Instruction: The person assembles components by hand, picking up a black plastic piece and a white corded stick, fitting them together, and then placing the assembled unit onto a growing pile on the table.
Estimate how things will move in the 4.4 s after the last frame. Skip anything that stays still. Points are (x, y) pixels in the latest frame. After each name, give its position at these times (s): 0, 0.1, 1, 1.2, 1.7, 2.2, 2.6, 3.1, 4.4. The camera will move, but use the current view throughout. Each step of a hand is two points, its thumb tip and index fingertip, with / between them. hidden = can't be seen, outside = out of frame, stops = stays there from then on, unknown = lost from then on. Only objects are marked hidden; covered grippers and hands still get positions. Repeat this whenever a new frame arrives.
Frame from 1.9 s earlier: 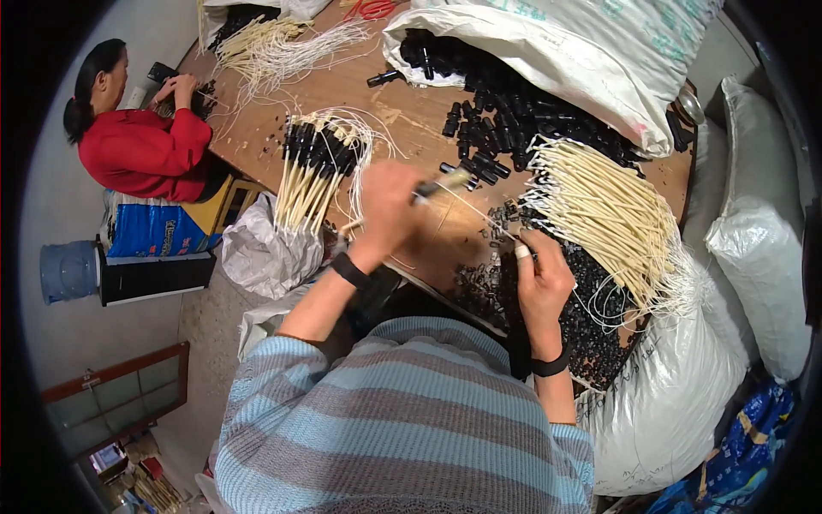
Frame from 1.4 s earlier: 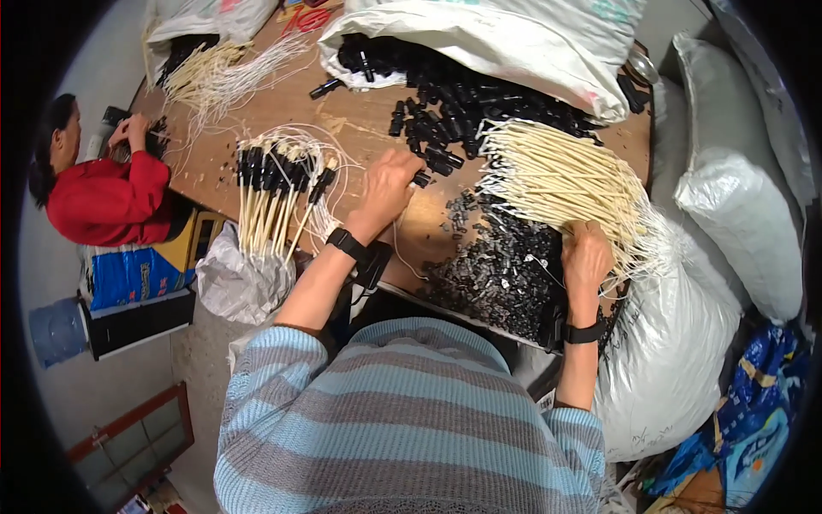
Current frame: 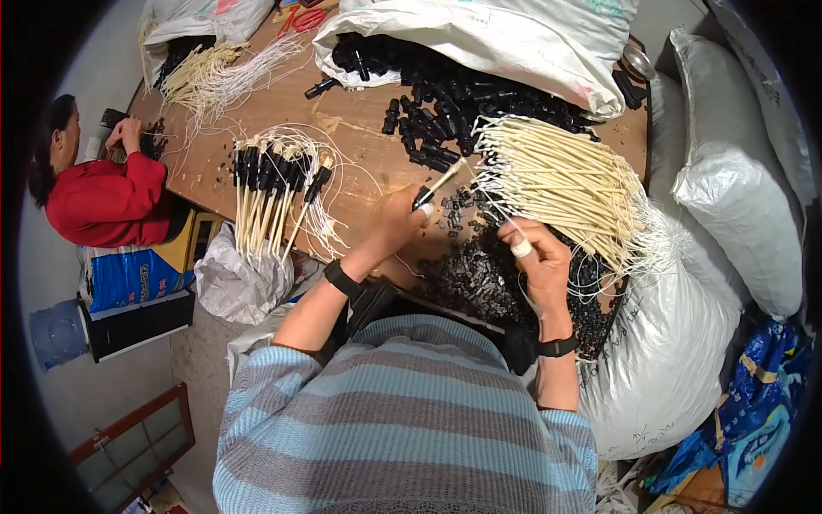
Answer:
cream corded stick: (424, 197) (418, 196) (435, 228) (435, 232) (425, 238) (444, 256) (456, 245) (448, 221) (404, 231)
black plastic sleeve: (421, 198) (414, 199) (455, 231) (459, 234) (467, 243) (474, 253) (479, 246) (473, 235) (449, 232)
left hand: (423, 208)/(419, 206) (422, 207)/(420, 210) (437, 237)/(463, 218) (445, 244)/(470, 224) (449, 246)/(457, 242) (446, 224)/(460, 216) (437, 214)/(451, 204) (459, 243)/(477, 231) (436, 235)/(439, 227)
right hand: (525, 236)/(521, 246) (552, 235)/(542, 241) (482, 245)/(479, 234) (475, 245)/(474, 236) (465, 252)/(465, 238) (479, 254)/(478, 248) (489, 244)/(487, 245) (486, 235)/(487, 232) (460, 246)/(468, 231)

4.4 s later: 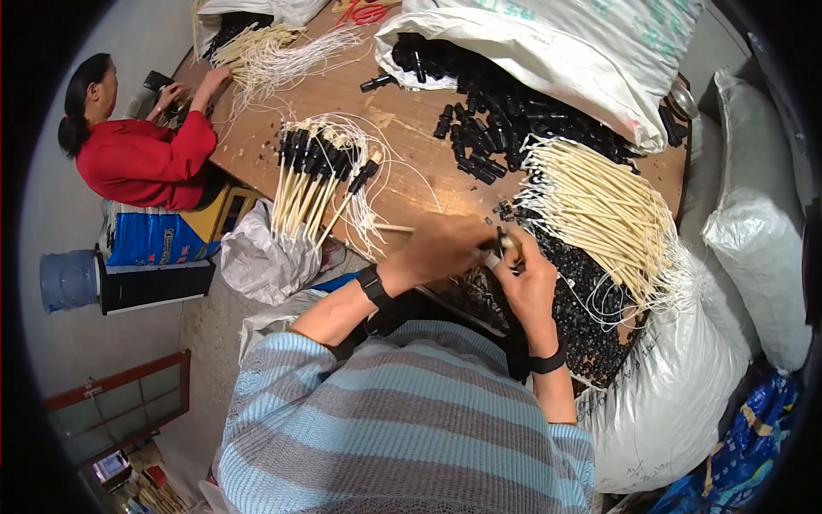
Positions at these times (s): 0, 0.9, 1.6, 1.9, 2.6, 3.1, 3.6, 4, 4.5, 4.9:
cream corded stick: (447, 235) (348, 191) stops
black plastic sleeve: (491, 243) (363, 168) stops
cream corded stick: hidden hidden (549, 243) (539, 270) (458, 207) (455, 236) (462, 250) (459, 253) (484, 261) (488, 262)
black plastic sleeve: hidden hidden (487, 218) (503, 240) (461, 205) (487, 238) (495, 257) (496, 260) (504, 264) (511, 267)
left hand: (475, 244)/(480, 237) (463, 184)/(460, 174) (479, 221)/(506, 212) (485, 246)/(509, 241) (461, 216)/(469, 207) (472, 243)/(495, 227) (481, 263)/(511, 245) (479, 255)/(491, 250) (480, 215)/(495, 215) (468, 208)/(484, 202)
right hand: (498, 258)/(507, 245) (598, 262)/(600, 252) (561, 255)/(559, 235) (527, 266)/(523, 248) (554, 278)/(554, 276) (519, 259)/(520, 250) (502, 267)/(503, 252) (502, 264)/(503, 253) (514, 265)/(514, 260) (525, 265)/(522, 264)

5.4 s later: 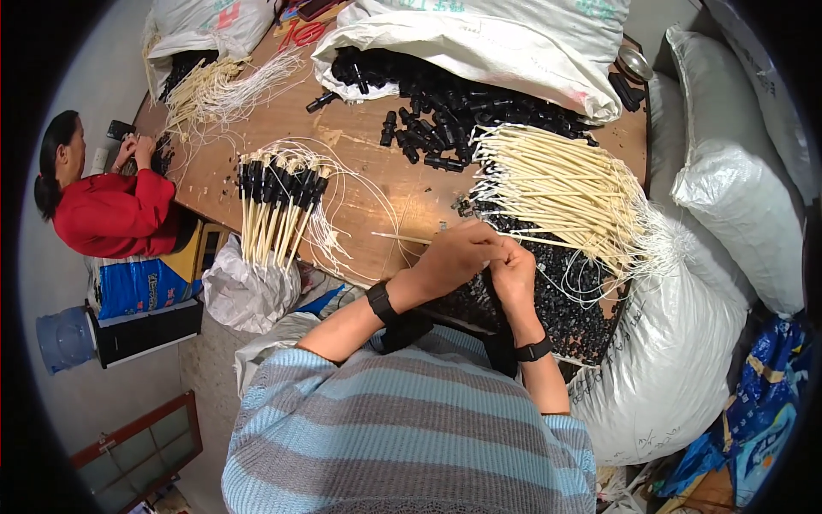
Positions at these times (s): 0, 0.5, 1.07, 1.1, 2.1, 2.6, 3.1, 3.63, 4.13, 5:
cream corded stick: (443, 243) (447, 236) (451, 241) (459, 247) (410, 246) (382, 249) (314, 224) (321, 218) stops
black plastic sleeve: (476, 253) (474, 245) (482, 250) (487, 253) (452, 244) (436, 240) (334, 186) stops
cream corded stick: hidden hidden hidden hidden hidden hidden hidden (542, 240) (488, 219) (493, 250)
black plastic sleeve: hidden hidden hidden hidden hidden hidden hidden (414, 177) (417, 198) (445, 223)
left hand: (484, 253)/(505, 248) (465, 244)/(477, 234) (475, 248)/(487, 229) (480, 255)/(496, 233) (450, 258)/(463, 242) (434, 250)/(442, 229) (336, 193)/(326, 176) (403, 180)/(413, 163) (408, 207)/(415, 185) (436, 226)/(452, 206)
right hand: (488, 250)/(481, 240) (484, 247)/(485, 236) (512, 250)/(507, 245) (521, 250)/(513, 245) (476, 243)/(487, 248) (449, 238)/(461, 235) (432, 298)/(429, 280) (565, 246)/(565, 234) (512, 242)/(511, 229) (510, 263)/(509, 254)

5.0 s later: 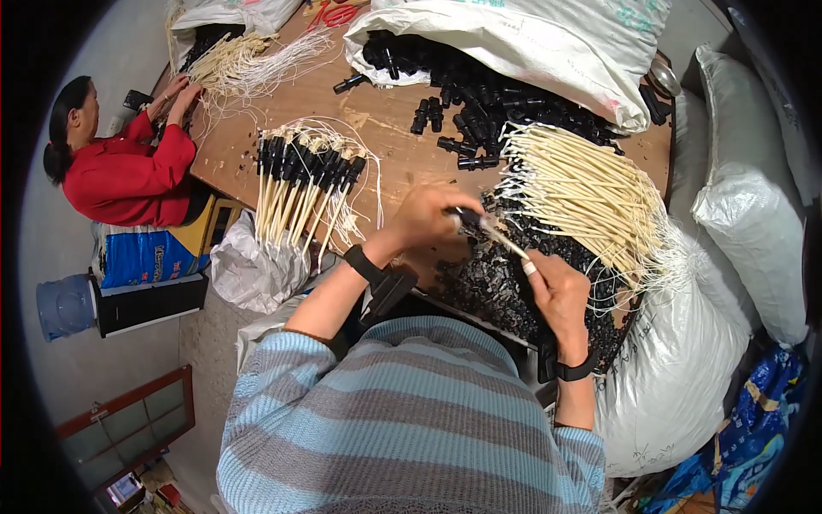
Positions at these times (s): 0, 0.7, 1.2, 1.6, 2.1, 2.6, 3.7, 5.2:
cream corded stick: (514, 248) (464, 223) (447, 228) (453, 232) (456, 240) (453, 246) (465, 233) (341, 206)
black plastic sleeve: (467, 217) (479, 215) (476, 230) (489, 241) (481, 247) hidden (492, 237) hidden
left hand: (458, 219)/(477, 200) (470, 230)/(475, 223) (459, 236)/(484, 220) (468, 247)/(494, 233) (472, 254)/(486, 246) (473, 256)/(481, 250) (498, 240)/(507, 226) (390, 179)/(389, 157)
right hand: (530, 264)/(529, 254) (509, 267)/(516, 259) (513, 253)/(512, 245) (504, 254)/(503, 246) (503, 255)/(503, 246) (493, 260)/(492, 251) (508, 246)/(505, 242) (482, 259)/(485, 242)

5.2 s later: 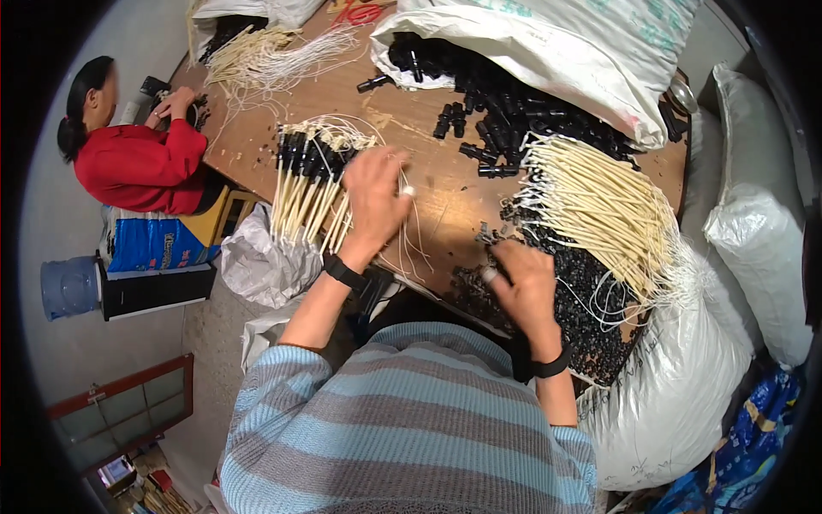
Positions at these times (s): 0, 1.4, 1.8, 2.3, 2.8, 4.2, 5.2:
cream corded stick: hidden (526, 263) (471, 216) (468, 231) (472, 239) (468, 238) (451, 242)
black plastic sleeve: hidden (490, 240) (478, 212) (495, 235) (502, 251) (514, 247) (506, 257)
left hand: (408, 182)/(408, 160) (483, 239)/(508, 241) (479, 229)/(483, 218) (476, 237)/(502, 225) (483, 255)/(510, 242) (510, 239)/(531, 217) (487, 258)/(504, 249)
right hand: (495, 267)/(499, 250) (538, 273)/(538, 258) (529, 270)/(531, 266) (522, 258)/(523, 247) (514, 260)/(515, 248) (512, 248)/(507, 242) (506, 256)/(516, 256)

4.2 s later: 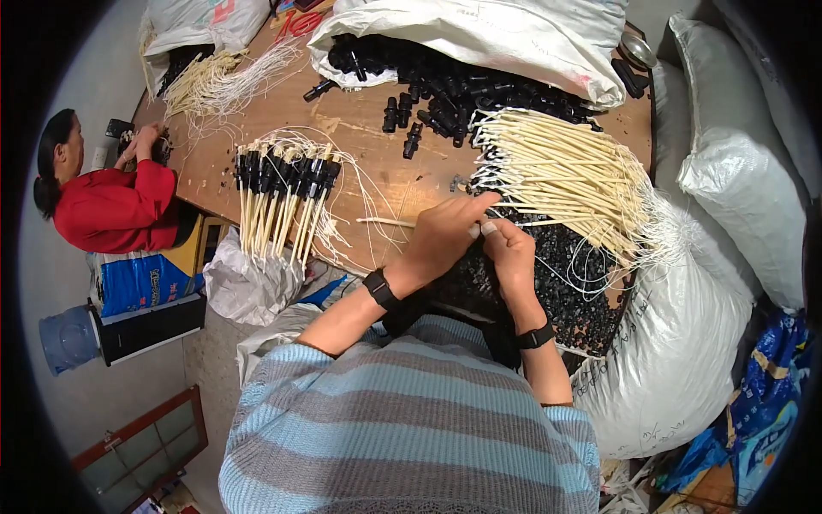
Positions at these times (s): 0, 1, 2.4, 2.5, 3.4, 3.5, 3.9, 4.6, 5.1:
cream corded stick: (430, 227) (414, 234) (317, 211) stops
black plastic sleeve: (478, 229) (472, 240) (331, 174) stops
cream corded stick: hidden hidden (510, 246) (506, 247) (443, 217) (440, 224) (435, 226) (434, 248) (455, 248)
black plastic sleeve: hidden hidden (452, 218) (455, 225) (451, 213) (454, 220) (461, 228) (465, 251) (482, 250)
left hand: (474, 222)/(491, 196) (454, 244)/(469, 232) (436, 219)/(459, 204) (441, 223)/(465, 210) (453, 228)/(459, 216) (451, 235)/(463, 215) (443, 234)/(467, 217) (454, 254)/(464, 248) (428, 183)/(436, 164)
right hand: (478, 230)/(473, 225) (472, 240)/(483, 238) (492, 237)/(488, 223) (486, 240)/(483, 227) (469, 249)/(474, 237) (474, 246)/(477, 237) (485, 241)/(484, 232) (470, 258)/(465, 248) (497, 248)/(495, 244)

